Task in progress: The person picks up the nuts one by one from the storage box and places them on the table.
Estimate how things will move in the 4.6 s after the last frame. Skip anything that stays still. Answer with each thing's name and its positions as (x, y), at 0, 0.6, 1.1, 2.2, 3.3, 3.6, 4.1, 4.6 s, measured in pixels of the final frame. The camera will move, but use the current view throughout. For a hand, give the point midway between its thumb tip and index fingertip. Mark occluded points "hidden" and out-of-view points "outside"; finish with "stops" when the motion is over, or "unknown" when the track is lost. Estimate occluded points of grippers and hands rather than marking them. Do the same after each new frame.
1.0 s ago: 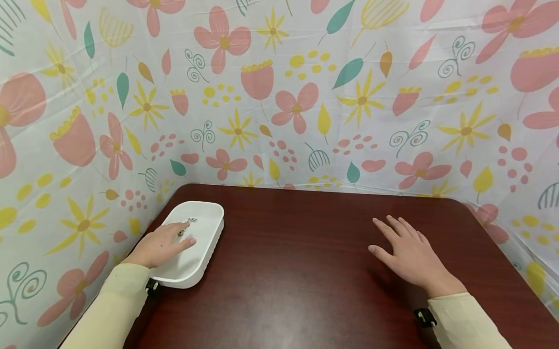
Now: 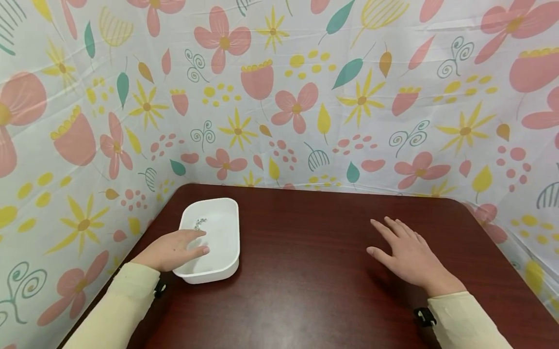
white plastic storage box: (208, 240) (240, 250) (261, 258) (306, 265) (316, 266) stops
small brass-toned hex nut: hidden hidden (247, 243) hidden (289, 250) stops
left hand: (215, 242) (239, 256) (255, 271) (281, 296) (291, 300) stops

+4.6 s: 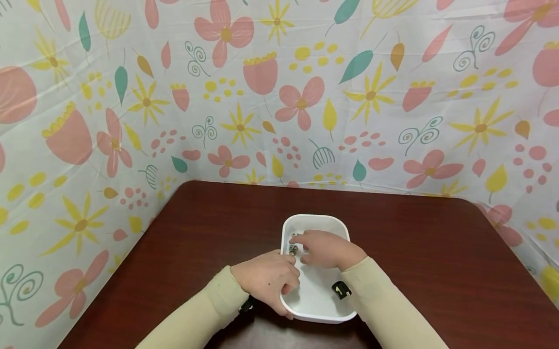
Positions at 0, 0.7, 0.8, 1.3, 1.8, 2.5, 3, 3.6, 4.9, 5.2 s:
small brass-toned hex nut: (293, 252) (297, 255) (297, 255) (304, 259) (305, 261) (307, 257) (314, 252) (342, 239) (375, 243) (375, 243)
right hand: (304, 251) (309, 259) (310, 258) (315, 263) (318, 265) (319, 258) (327, 254) (353, 243) (385, 242) (385, 244)

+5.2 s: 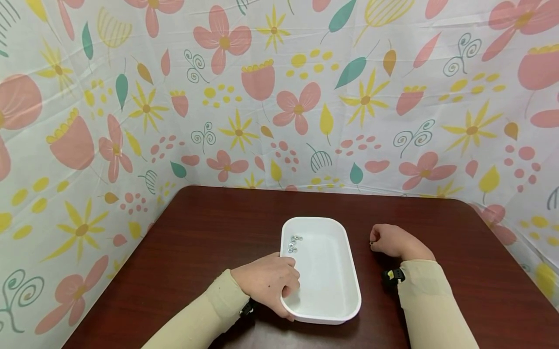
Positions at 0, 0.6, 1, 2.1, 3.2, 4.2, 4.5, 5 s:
right hand: (382, 244) (381, 240) (375, 233) (325, 242) (307, 251) (309, 257) stops

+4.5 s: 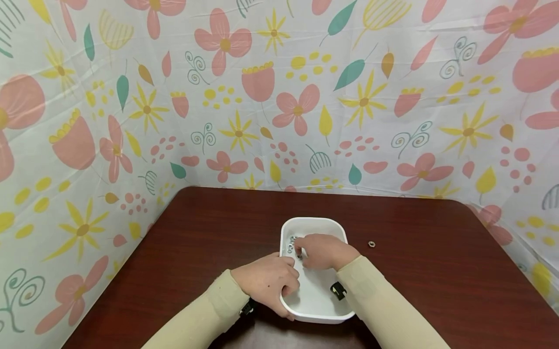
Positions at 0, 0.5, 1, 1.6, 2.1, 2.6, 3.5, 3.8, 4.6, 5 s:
small silver hex nut: (300, 255) (296, 256) (298, 262) (299, 262) (297, 256) (306, 248) (349, 232) (362, 233) (372, 241) (377, 244)
right hand: (312, 259) (309, 260) (309, 266) (311, 264) (308, 257) (316, 249) (360, 232) (374, 233) unknown

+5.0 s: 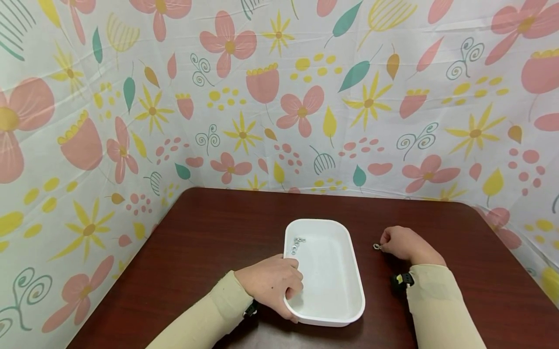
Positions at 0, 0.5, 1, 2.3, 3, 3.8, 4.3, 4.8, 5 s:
right hand: (392, 248) (385, 239) (371, 234) (315, 245) (307, 254) unknown

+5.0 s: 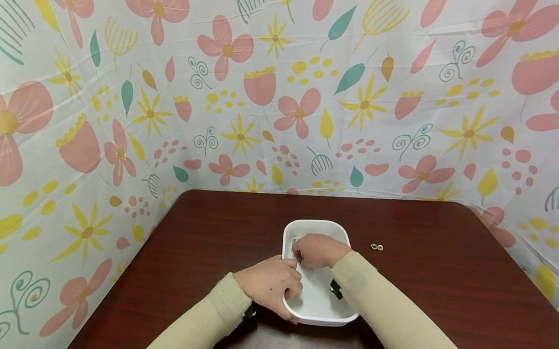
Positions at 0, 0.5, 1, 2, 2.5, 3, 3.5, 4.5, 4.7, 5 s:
small silver hex nut: (299, 258) (298, 258) (296, 253) (322, 242) (345, 237) (363, 238) (385, 240) (386, 247) stops
right hand: (313, 261) (313, 263) (312, 257) (336, 245) (356, 240) (374, 239) (395, 240) (395, 248) stops

